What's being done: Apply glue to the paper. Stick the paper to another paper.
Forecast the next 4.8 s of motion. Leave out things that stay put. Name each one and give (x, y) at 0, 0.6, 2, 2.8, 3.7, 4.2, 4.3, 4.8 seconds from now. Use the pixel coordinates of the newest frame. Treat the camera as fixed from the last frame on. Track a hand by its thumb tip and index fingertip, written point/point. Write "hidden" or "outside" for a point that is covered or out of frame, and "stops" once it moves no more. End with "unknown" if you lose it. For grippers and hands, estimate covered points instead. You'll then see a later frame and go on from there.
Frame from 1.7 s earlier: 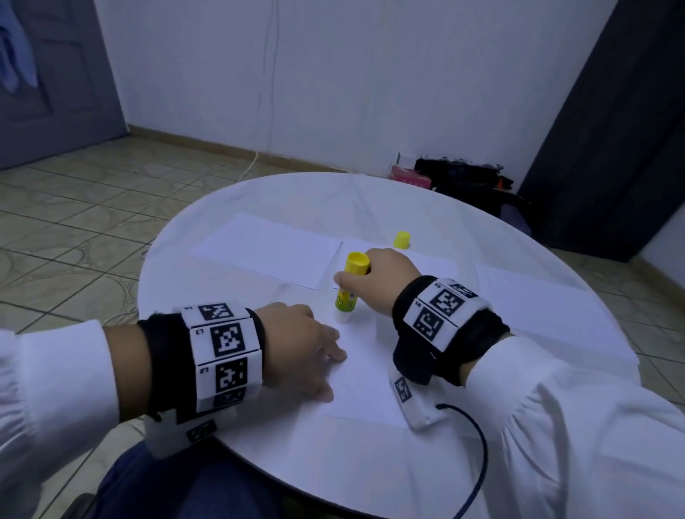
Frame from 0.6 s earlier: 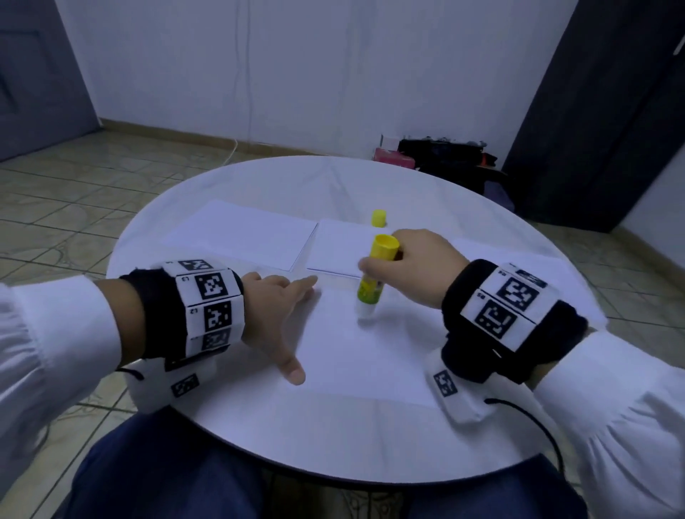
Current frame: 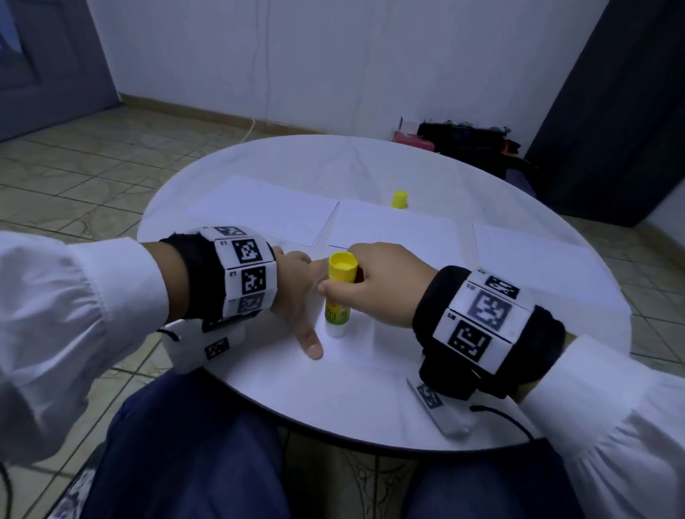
yellow glue stick: (339, 294) (473, 330) (525, 285) (526, 270) stops
white paper sheet: (265, 209) (265, 209) (265, 209) (265, 209) (277, 211) (276, 213) (275, 210) (275, 166)
left hand: (333, 368)/(338, 291) (325, 364)/(352, 264) (319, 355)/(361, 284) (321, 356)/(349, 274) (234, 204)/(210, 210) (234, 208)/(212, 210) (235, 209)/(214, 211) (232, 194)/(216, 200)
right hand: (318, 279)/(352, 284) (449, 320)/(464, 321) (526, 304)/(530, 284) (504, 299)/(524, 284) (295, 218)/(333, 211) (290, 230)/(327, 220) (291, 229)/(323, 218) (299, 183)/(312, 192)

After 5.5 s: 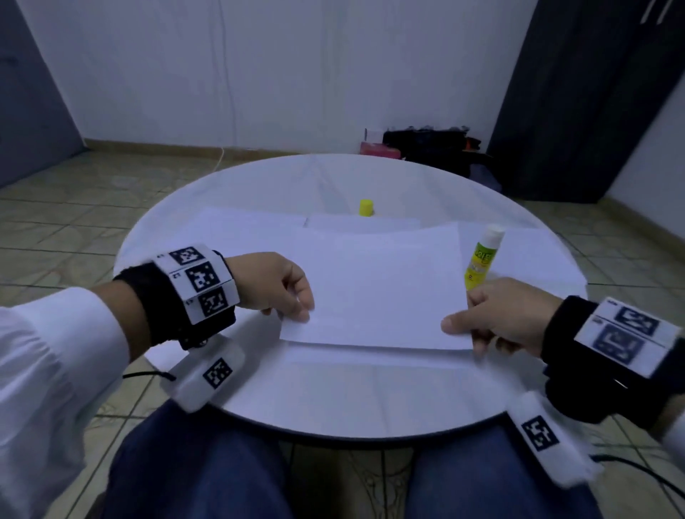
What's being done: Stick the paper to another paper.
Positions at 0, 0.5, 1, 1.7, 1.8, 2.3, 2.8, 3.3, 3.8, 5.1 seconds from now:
white paper sheet: (378, 287) (374, 313) (376, 315) (377, 315) (376, 314) (375, 315) (377, 315) (378, 315) (377, 316) (367, 320)
left hand: (306, 318)/(307, 308) (308, 339)/(307, 326) (306, 345)/(307, 330) (307, 346)/(310, 331) (307, 347)/(311, 333) (305, 348)/(310, 333) (306, 349)/(310, 334) (307, 348)/(311, 333) (307, 347)/(311, 332) (439, 364)/(432, 292)
right hand: (442, 328)/(469, 323) (438, 346)/(465, 341) (439, 348)/(465, 341) (440, 350)/(458, 340) (442, 350)/(454, 338) (449, 350)/(455, 335) (451, 352)/(454, 336) (449, 352)/(451, 333) (449, 352)/(451, 334) (458, 366)/(455, 327)

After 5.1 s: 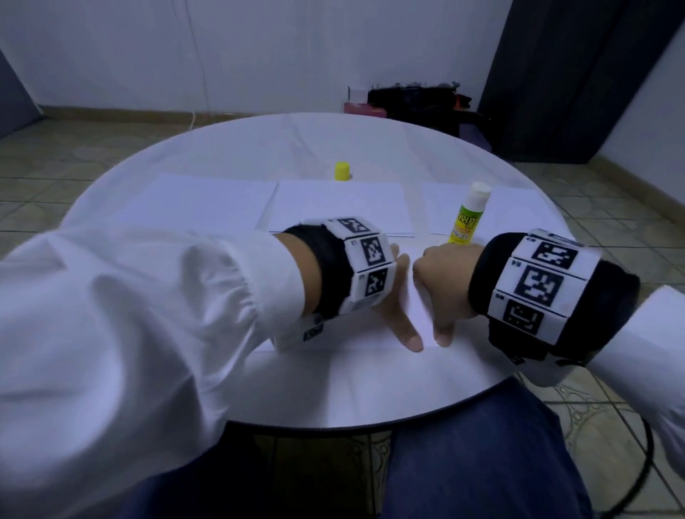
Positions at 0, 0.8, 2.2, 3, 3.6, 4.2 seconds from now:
white paper sheet: hidden hidden hidden (347, 299) (330, 201) (343, 204)
white paper sheet: (359, 326) (359, 326) (359, 326) (347, 297) (330, 198) (343, 201)
left hand: (417, 340)/(412, 262) (260, 353)/(282, 251) (261, 353)/(269, 247) (255, 308)/(284, 276) (255, 204)/(272, 181) (303, 237)/(289, 200)
right hand: (437, 342)/(435, 300) (375, 346)/(319, 320) (449, 346)/(401, 250) (445, 344)/(407, 271) (391, 222)/(396, 232) (386, 249)/(393, 236)

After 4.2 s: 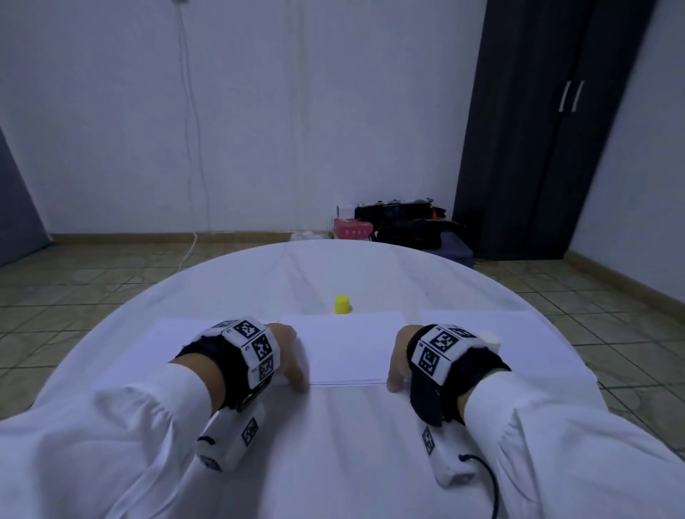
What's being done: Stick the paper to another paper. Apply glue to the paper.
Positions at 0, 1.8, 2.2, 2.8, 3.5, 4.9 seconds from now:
yellow glue stick: (489, 342) (489, 342) (489, 342) (489, 342) (482, 377) (284, 402)
white paper sheet: (348, 347) hidden hidden hidden (338, 368) (338, 368)
white paper sheet: (508, 337) hidden hidden (485, 339) (445, 341) (360, 484)

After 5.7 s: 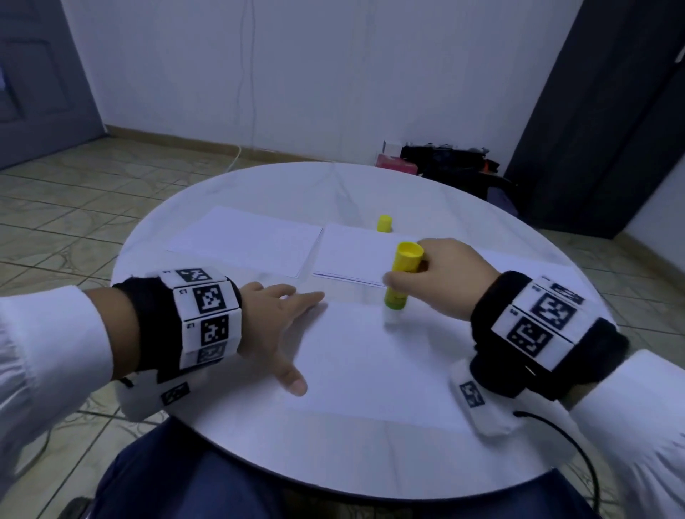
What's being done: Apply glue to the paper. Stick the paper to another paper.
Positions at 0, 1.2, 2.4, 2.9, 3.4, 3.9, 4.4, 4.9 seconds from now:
yellow glue stick: (401, 278) (450, 376) (507, 389) (492, 292) (504, 296) stops
left hand: (304, 390)/(319, 289) (293, 406)/(320, 298) (292, 410)/(317, 301) (300, 425)/(323, 306) unknown
right hand: (385, 273)/(410, 280) (435, 382)/(434, 375) (484, 384)/(482, 376) (476, 300)/(480, 285) (495, 325)/(521, 314) (336, 241)/(369, 241) (278, 260)/(312, 249) (276, 263)/(302, 247)

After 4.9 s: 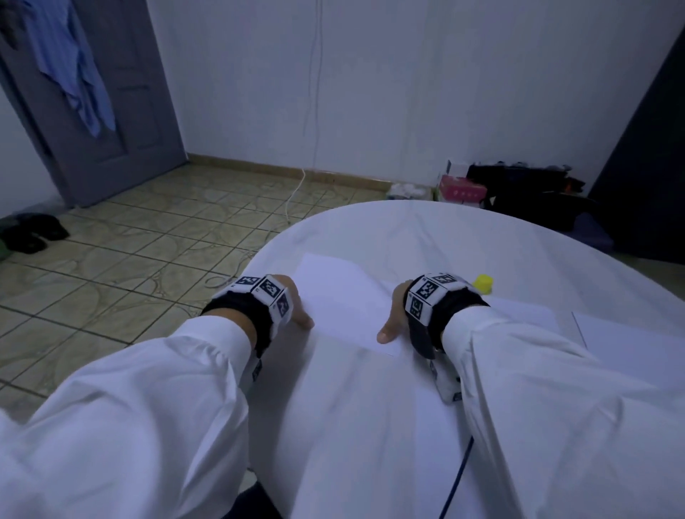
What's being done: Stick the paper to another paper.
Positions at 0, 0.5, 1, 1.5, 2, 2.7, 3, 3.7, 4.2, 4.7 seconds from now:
white paper sheet: (345, 302) (383, 290) (571, 460) (562, 510) (560, 511) outside (566, 515) outside outside outside
left hand: (323, 326)/(289, 315) (325, 302)/(321, 299) (440, 461)/(449, 453) (439, 507)/(448, 485) (440, 512)/(450, 487) (435, 516)/(448, 496) (436, 517)/(450, 495) (435, 517)/(448, 492) (433, 516)/(444, 492) (457, 514)/(438, 439)
right hand: (377, 339)/(404, 322) (433, 315)/(456, 324) (633, 512)/(626, 499) outside outside outside outside outside outside outside/(606, 464)

